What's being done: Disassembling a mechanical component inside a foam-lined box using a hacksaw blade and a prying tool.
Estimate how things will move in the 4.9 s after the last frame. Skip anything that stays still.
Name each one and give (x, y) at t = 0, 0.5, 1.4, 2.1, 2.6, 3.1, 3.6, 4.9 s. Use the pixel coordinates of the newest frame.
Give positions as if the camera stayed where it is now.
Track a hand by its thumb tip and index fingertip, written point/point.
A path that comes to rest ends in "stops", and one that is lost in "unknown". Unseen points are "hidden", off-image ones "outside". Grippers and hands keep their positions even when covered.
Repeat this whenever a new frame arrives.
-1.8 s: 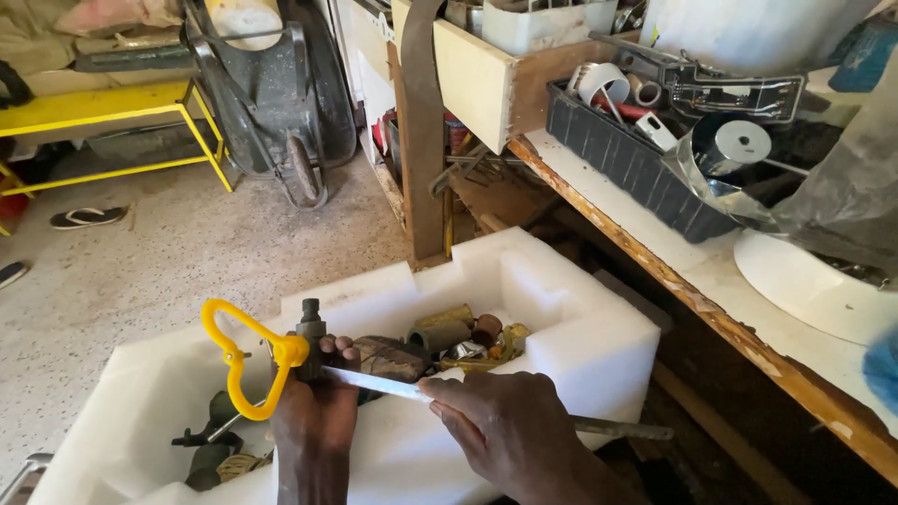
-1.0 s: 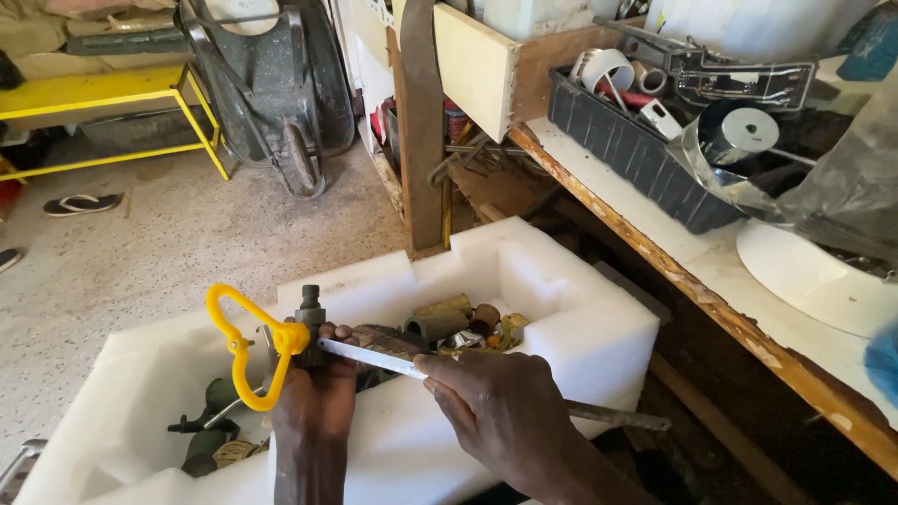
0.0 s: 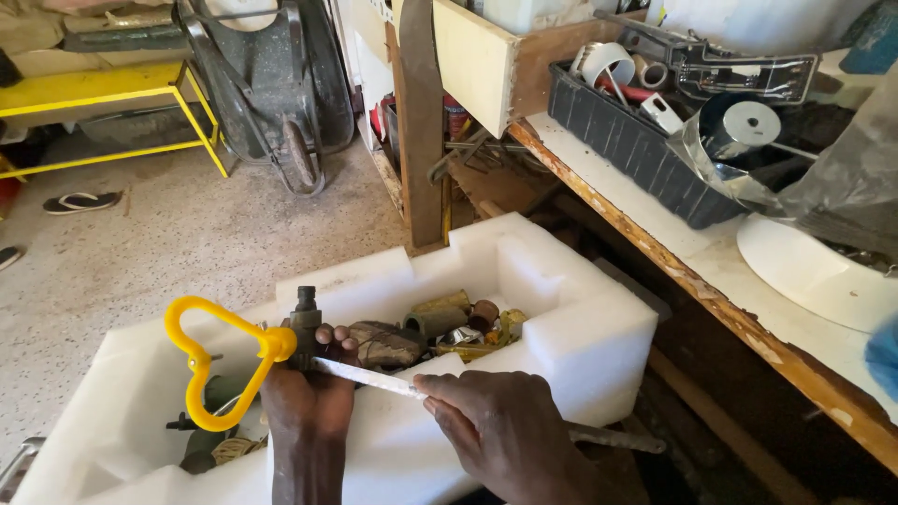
grey plastic fitting with yellow heart-shaped loop: (279, 344) (284, 341) (289, 340) (307, 334) (287, 326) (293, 295) (272, 311) (280, 316)
hacksaw blade: (484, 403) (481, 388) (485, 408) (488, 394) (482, 407) (469, 401) (454, 409) (399, 154)
left hand: (282, 329)/(301, 307) (287, 327)/(293, 323) (280, 325)/(301, 315) (312, 330)/(303, 294) (279, 321)/(306, 314) (293, 316)/(322, 289) (283, 318)/(310, 293) (289, 309)/(322, 292)
right hand: (431, 402)/(416, 377) (430, 384)/(420, 360) (435, 405)/(422, 380) (435, 390)/(426, 362) (454, 404)/(443, 380) (457, 408)/(454, 393) (433, 399)/(407, 350) (344, 285)/(352, 303)

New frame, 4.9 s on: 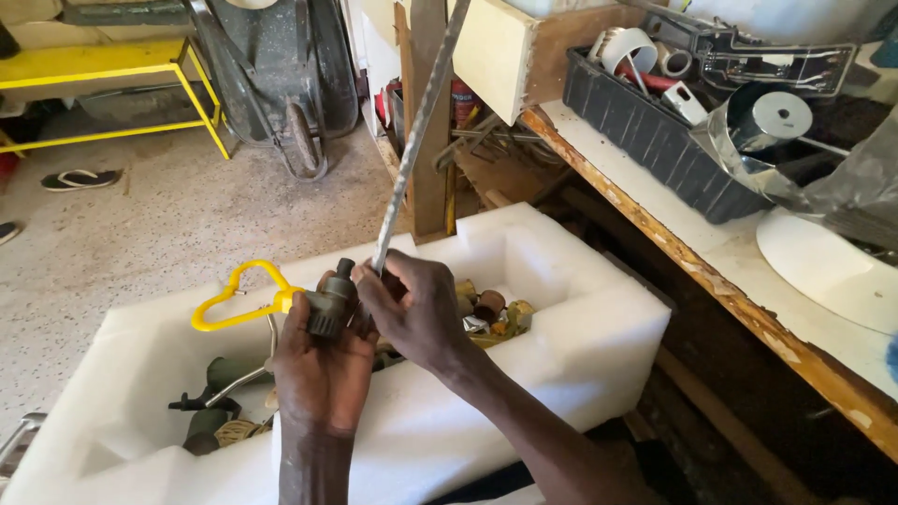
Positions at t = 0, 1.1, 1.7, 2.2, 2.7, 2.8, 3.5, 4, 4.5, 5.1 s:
hacksaw blade: (417, 136) (507, 212) (517, 204) (511, 192) (479, 193) (466, 190) (491, 217) (506, 224) (500, 218) (503, 209)
left hand: (298, 294)/(331, 277) (306, 293)/(332, 266) (322, 296)/(358, 262) (326, 299)/(353, 255) (310, 303)/(329, 261) (306, 302)/(352, 276) (307, 301)/(337, 280) stops
right hand: (356, 271)/(364, 290) (371, 295)/(361, 299) (401, 264)/(389, 287) (400, 257)/(390, 289) (378, 257)/(366, 285) (374, 257)/(366, 285) (386, 266)/(371, 292) (403, 262)/(388, 282) (402, 264)/(387, 283) (396, 266)/(382, 282)

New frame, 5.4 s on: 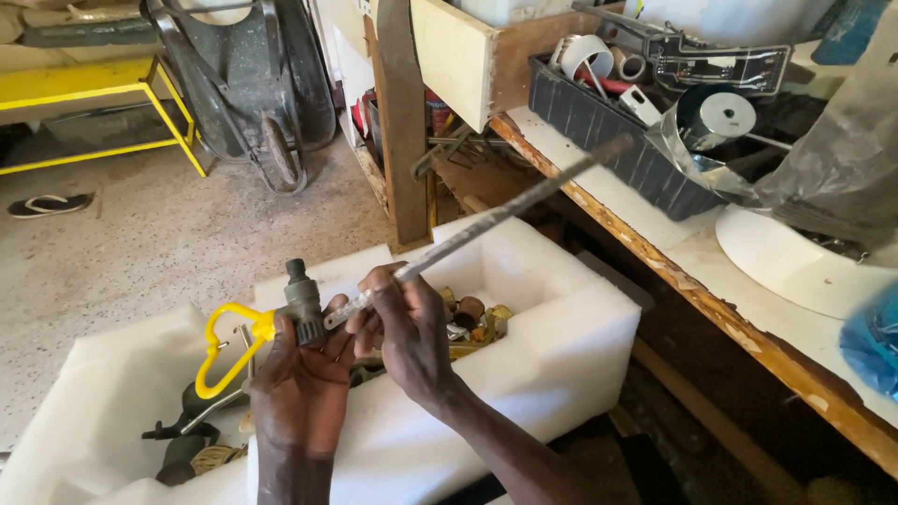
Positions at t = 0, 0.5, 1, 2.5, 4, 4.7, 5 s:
hacksaw blade: (474, 230) (491, 246) (474, 245) (476, 241) (454, 232) (473, 244) (455, 238)
left hand: (283, 319)/(308, 298) (284, 314)/(311, 300) (276, 315)/(311, 298) (285, 316)/(306, 318) (273, 315)/(307, 307) (264, 317)/(280, 299) (264, 316)/(298, 306)
right hand: (379, 277)/(361, 292) (368, 281)/(352, 292) (380, 277)/(363, 294) (360, 288)/(345, 300) (367, 279)/(353, 296) (360, 284)/(345, 299) (357, 288)/(344, 307)

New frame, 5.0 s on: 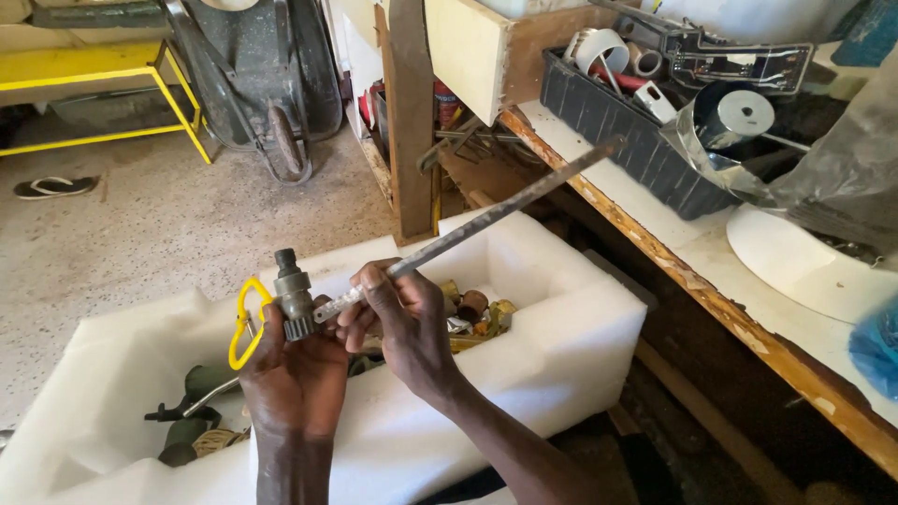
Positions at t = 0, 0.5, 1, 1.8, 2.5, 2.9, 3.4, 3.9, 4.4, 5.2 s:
grey plastic fitting with yellow heart-shaped loop: (279, 306) (278, 306) (278, 306) (279, 308) (280, 303) (279, 307) (276, 315) (273, 317) (264, 317) (281, 344)
hacksaw blade: (466, 229) (459, 231) (473, 234) (450, 235) (483, 204) (301, 278) (168, 379) (184, 392) (490, 196) (570, 312)
left hand: (271, 301)/(305, 293) (270, 304)/(291, 295) (272, 304)/(303, 301) (271, 307)/(312, 305) (269, 307)/(297, 298) (257, 305)/(299, 305) (259, 313)/(300, 314) (250, 317)/(287, 311) (244, 317)/(291, 331) (234, 314)/(285, 326)
right hand: (366, 276)/(351, 295) (370, 278)/(354, 298) (371, 280)/(355, 293) (365, 281)/(350, 300) (408, 277)/(386, 301) (411, 322)/(429, 329) (362, 335)/(350, 333) (379, 337)/(358, 330) (379, 311)/(358, 316) (386, 333)/(379, 329)

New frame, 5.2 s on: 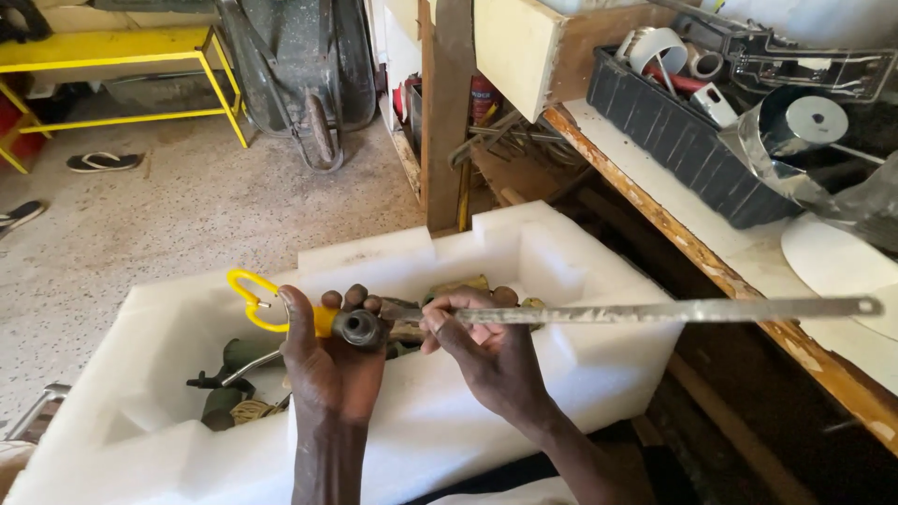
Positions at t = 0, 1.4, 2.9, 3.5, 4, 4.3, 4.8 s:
grey plastic fitting with yellow heart-shaped loop: (326, 323) (299, 332) (305, 323) stops
hacksaw blade: (617, 313) (596, 386) (573, 426) (589, 421) (626, 404) (606, 420) (613, 405)
left hand: (285, 290)/(329, 306) (312, 328)/(320, 304) (325, 334)/(334, 296) (333, 334)/(338, 297) (333, 343)/(348, 295) (337, 344)/(351, 295) (335, 332)/(351, 294)
right hand: (430, 319)/(423, 315) (427, 340)/(407, 334) (405, 373)/(399, 359) (411, 362)/(408, 352) (422, 356)/(418, 347) (415, 370)/(410, 367) (405, 377)/(405, 377)

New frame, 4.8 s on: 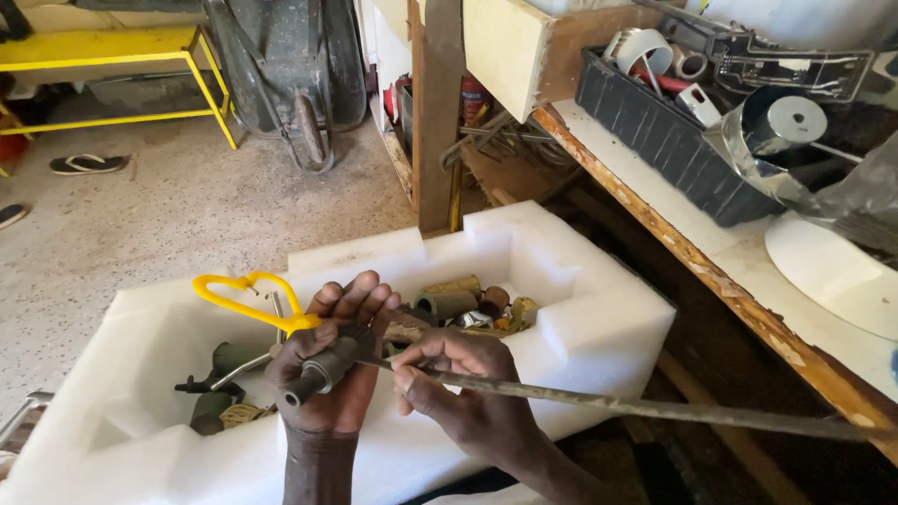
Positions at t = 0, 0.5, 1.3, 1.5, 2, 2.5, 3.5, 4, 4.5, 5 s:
grey plastic fitting with yellow heart-shaped loop: (300, 324) (307, 312) (356, 298) (346, 297) (343, 299) (345, 298) (338, 293) (341, 297) (340, 299) (336, 302)
hacksaw blade: (603, 403) (591, 241) (234, 307) (224, 328) (186, 374) (214, 305) (194, 395) (264, 416) (294, 425) (273, 408)
left hand: (325, 334)/(341, 296) (313, 280)/(346, 295) (337, 279)/(375, 305) (321, 280)/(367, 288) (321, 284)/(365, 298) (324, 285)/(355, 302) (347, 307)/(320, 278) (321, 285)/(337, 323) (318, 287)/(352, 295) (334, 308)/(335, 292)
right hand: (396, 379)/(395, 378) (440, 323)/(415, 320) (357, 317)/(376, 317) (352, 356)/(353, 317) (348, 341)/(363, 327) (345, 315)/(373, 313) (344, 320)/(357, 316) (352, 330)/(360, 322) (350, 334)/(356, 324) (344, 343)/(354, 332)

